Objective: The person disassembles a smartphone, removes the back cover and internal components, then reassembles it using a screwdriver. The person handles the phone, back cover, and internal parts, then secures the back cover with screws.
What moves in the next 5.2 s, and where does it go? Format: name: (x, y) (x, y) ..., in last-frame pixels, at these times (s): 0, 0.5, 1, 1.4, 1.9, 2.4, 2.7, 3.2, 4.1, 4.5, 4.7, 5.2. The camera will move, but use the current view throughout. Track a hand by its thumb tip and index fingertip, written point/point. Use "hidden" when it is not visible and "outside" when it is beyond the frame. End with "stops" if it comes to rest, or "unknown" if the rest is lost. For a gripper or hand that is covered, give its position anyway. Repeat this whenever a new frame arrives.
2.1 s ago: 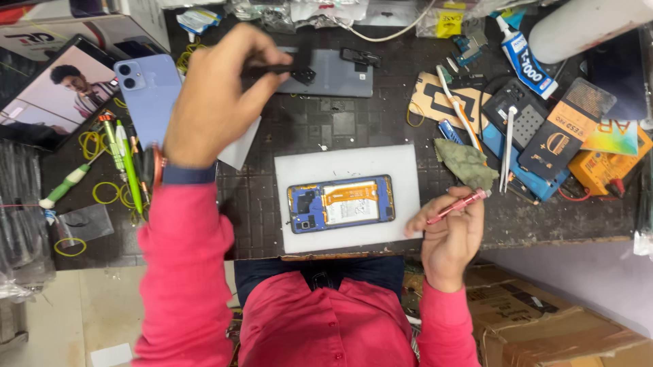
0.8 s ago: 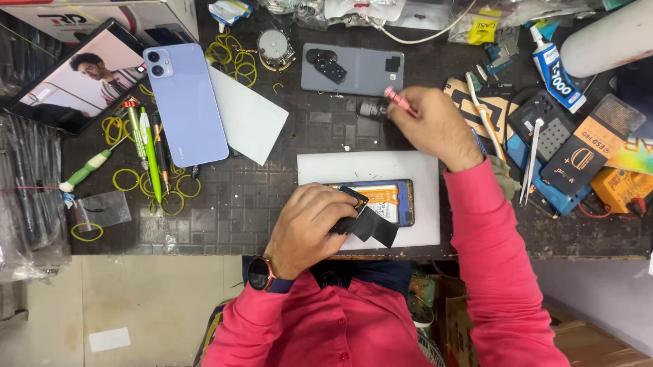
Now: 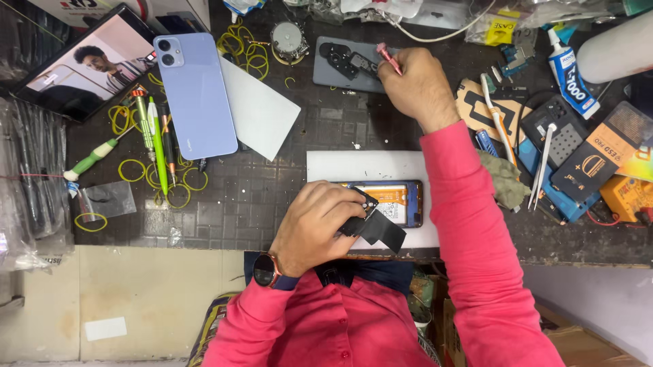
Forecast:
pink metal screwdriver: (391, 60) (365, 39) (405, 54) (412, 51) (388, 93) (392, 56) (379, 80) (375, 96) (422, 43) (437, 47) (430, 73) (377, 144)
gray phone back cover: (361, 66) (361, 66) (361, 66) (367, 66) (368, 64) (368, 64) (368, 64) (368, 64) (378, 56) (389, 61) (382, 85) (337, 151)
black and silver speaker module: (365, 64) (341, 50) (378, 65) (388, 63) (384, 57) (384, 57) (384, 57) (384, 57) (400, 50) (415, 55) (409, 78) (364, 145)
black camera lens bracket: (341, 62) (341, 62) (341, 62) (345, 63) (347, 63) (347, 63) (347, 63) (347, 63) (356, 52) (364, 55) (355, 80) (309, 146)
left hand: (353, 227)/(355, 214) (351, 226)/(355, 212) (353, 228)/(357, 212) (354, 227)/(357, 213) (353, 231)/(357, 212) (354, 225)/(357, 212) (354, 225)/(357, 212) (350, 229)/(356, 212) (368, 239)/(361, 202) (377, 249)/(363, 201) (365, 216)/(345, 185) (329, 168)/(324, 138)
right hand: (384, 63)/(392, 77) (360, 49)/(366, 62) (399, 63)/(402, 74) (388, 104)/(406, 40) (380, 106)/(390, 99) (383, 65)/(391, 61) (369, 96)/(368, 79) (366, 110)/(366, 91) (402, 92)/(417, 34) (418, 103)/(434, 46) (412, 128)/(427, 63) (366, 191)/(375, 122)

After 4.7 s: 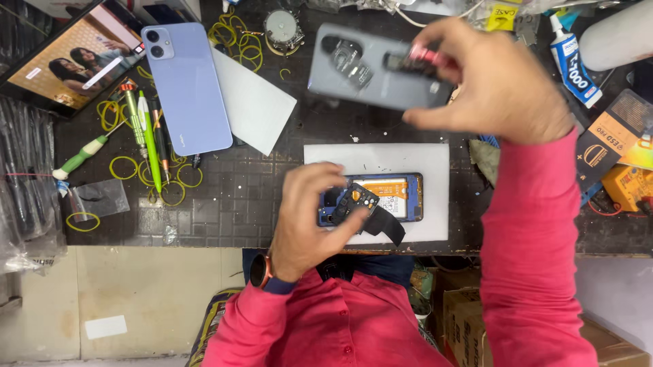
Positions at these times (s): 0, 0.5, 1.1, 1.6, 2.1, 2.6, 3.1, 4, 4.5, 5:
pink metal screwdriver: (431, 57) (375, 134) (362, 35) (340, 35) (352, 40) (350, 41) (335, 50) (351, 88) (346, 61) (367, 48)
gray phone back cover: (380, 70) (333, 142) (309, 153) stops
black and silver speaker module: (410, 64) (361, 139) (334, 146) (335, 144) (335, 140) (339, 141) (338, 141) (334, 146) stops
black camera lens bracket: (351, 65) (303, 137) (280, 150) stops
small SIM tray: hidden hidden hidden hidden hidden hidden hidden (333, 85) (332, 84) (349, 78)
twisted yellow rubber band: (334, 67) (334, 67) (334, 67) (334, 67) (334, 67) (334, 67) (334, 67) (334, 67) (334, 67) (347, 54)
left hand: (363, 209)/(342, 178) (324, 160)/(319, 128) (300, 167)/(294, 137) stops
right hand: (412, 117)/(428, 47) (364, 184)/(373, 111) (351, 51)/(355, 35) (339, 49)/(346, 41) (353, 55)/(362, 53) (342, 48)/(343, 34) (341, 51)/(353, 39) (354, 98)/(351, 79) (332, 93)/(346, 57) (353, 58)/(367, 63)

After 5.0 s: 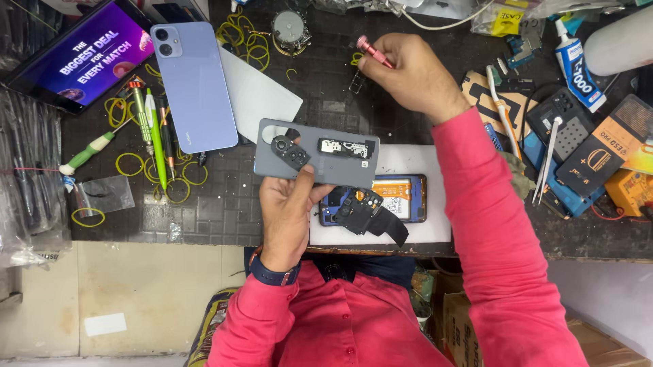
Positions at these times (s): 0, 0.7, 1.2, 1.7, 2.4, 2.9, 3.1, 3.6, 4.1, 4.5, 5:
pink metal screwdriver: (375, 54) (364, 109) (440, 92) (476, 183) (478, 200) (370, 180) (363, 162) (467, 219) (417, 255) (417, 250) (413, 251)
black motherboard cover with flap: (369, 214) (369, 214) (369, 214) (369, 214) (446, 206) (359, 162) (352, 175) (347, 153) (374, 126) (410, 87) (420, 50)
gray phone back cover: (316, 153) (321, 152) (318, 158) (286, 173) (302, 172) (334, 173) (339, 170) (348, 154) (380, 134) (422, 99) (444, 65)
black and silver speaker module: (345, 148) (349, 147) (348, 152) (317, 165) (333, 166) (359, 162) (370, 161) (397, 157) (440, 134) hidden hidden
black camera lens bracket: (290, 150) (294, 148) (290, 154) (254, 171) (272, 169) (317, 167) (317, 163) (313, 140) (337, 114) (371, 73) hidden
small SIM tray: (357, 83) (343, 161) (337, 166) (306, 180) (321, 180) hidden hidden hidden hidden hidden hidden
twisted yellow rubber band: (356, 59) (332, 120) (413, 97) (422, 118) stops
left hand: (310, 167)/(303, 138) (314, 164)/(308, 134) (310, 172)/(302, 139) (280, 190)/(266, 156) (295, 188)/(285, 155) (326, 189)/(333, 158) (330, 186)/(340, 161) (329, 169)/(333, 137) (361, 148)/(377, 131) (394, 125)/(415, 102) (439, 95)/(444, 89)
right hand: (362, 63)/(375, 69) (346, 124)/(353, 118) (427, 93)/(436, 102) (454, 187)/(474, 194) (458, 209)/(454, 211) (354, 194)/(373, 185) (342, 174)/(368, 172) (435, 212)/(450, 217) (408, 248)/(407, 239) (406, 243)/(408, 234) (402, 243)/(405, 237)

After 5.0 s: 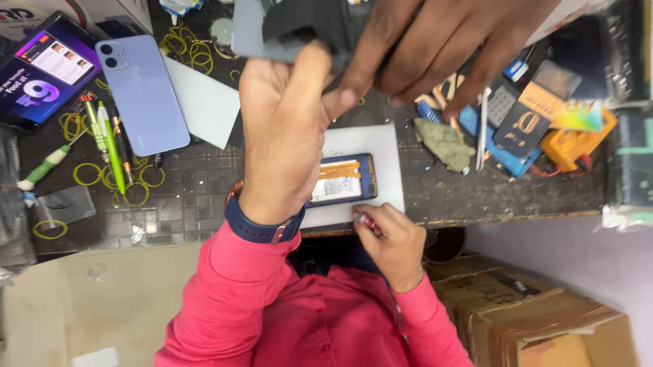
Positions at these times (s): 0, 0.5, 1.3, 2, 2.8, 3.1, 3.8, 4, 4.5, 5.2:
pink metal screwdriver: (367, 222) (372, 227) (355, 219) (360, 215) (366, 209) (364, 211) (344, 79) (344, 78) (359, 51) (421, 180)
left hand: (320, 53)/(324, 47) (317, 45)/(328, 6) (195, 146)/(201, 123) (232, 210)/(207, 189) (235, 203)/(209, 190) (235, 203)/(207, 191) (244, 199)/(221, 188) (244, 198)/(221, 187) (246, 197)/(224, 187) (253, 197)/(238, 186)
right hand: (357, 217)/(358, 210) (363, 216)/(363, 211) (354, 218)/(354, 205) (357, 212)/(356, 201) (358, 210)/(371, 204) (359, 209)/(371, 207) (346, 86)/(353, 76) (348, 86)/(352, 76) (375, 66)/(364, 54) (411, 182)/(460, 170)

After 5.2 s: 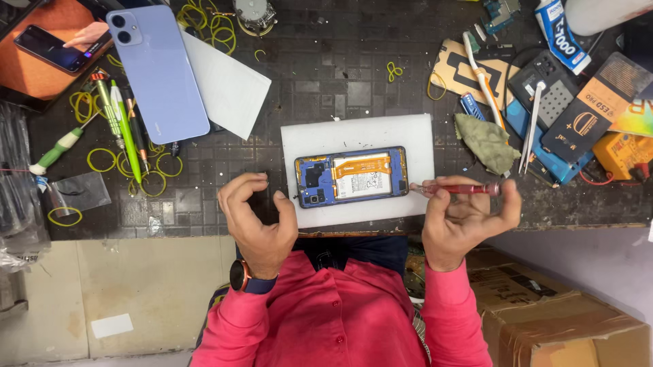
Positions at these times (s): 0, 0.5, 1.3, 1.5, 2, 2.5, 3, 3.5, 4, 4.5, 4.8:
pink metal screwdriver: (457, 189) (456, 196) (440, 201) (442, 203) (457, 184) (454, 183) (432, 186) (435, 178) (439, 149) (358, 156) (352, 153)
left hand: (275, 194)/(260, 183) (277, 194)/(263, 185) (277, 194)/(264, 184) (277, 193)/(265, 183) (278, 192)/(266, 182) (278, 193)/(266, 183) (279, 193)/(265, 183) (279, 193)/(265, 182) (277, 194)/(263, 183) (275, 195)/(281, 178) (277, 196)/(283, 181)
right hand: (444, 188)/(504, 183) (441, 193)/(499, 194) (424, 198)/(468, 203) (423, 199)/(471, 209) (439, 182)/(501, 183) (436, 179)/(496, 184) (421, 182)/(469, 191) (420, 180)/(467, 175) (423, 152)/(478, 144) (345, 165)/(385, 144) (341, 160)/(376, 141)

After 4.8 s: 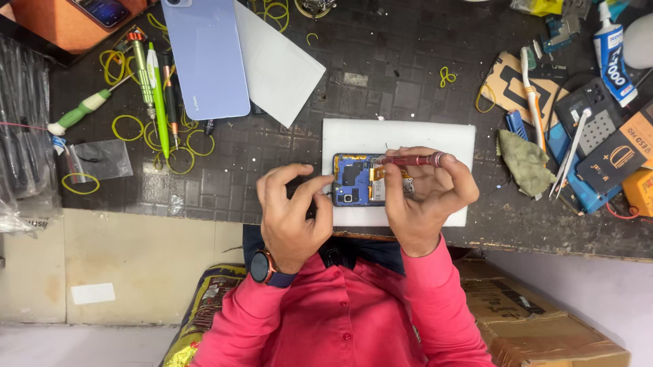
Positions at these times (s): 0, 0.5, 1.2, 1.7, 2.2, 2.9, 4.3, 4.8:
pink metal screwdriver: (408, 160) (412, 161) (400, 165) (429, 169) (410, 201) (408, 205) (445, 197) (451, 192)
left hand: (316, 192)/(327, 177) (320, 195)/(332, 177) (319, 194)/(332, 180) (333, 191)/(335, 171) (334, 205)/(355, 180) (329, 210)/(344, 195) (359, 199)/(366, 187) (367, 118)/(364, 108)
right hand: (389, 164)/(443, 154) (393, 167)/(447, 159) (386, 169)/(429, 163) (413, 170)/(469, 166) (395, 199)/(450, 197) (390, 207)/(441, 206) (436, 199)/(493, 189) (437, 196)/(494, 184)

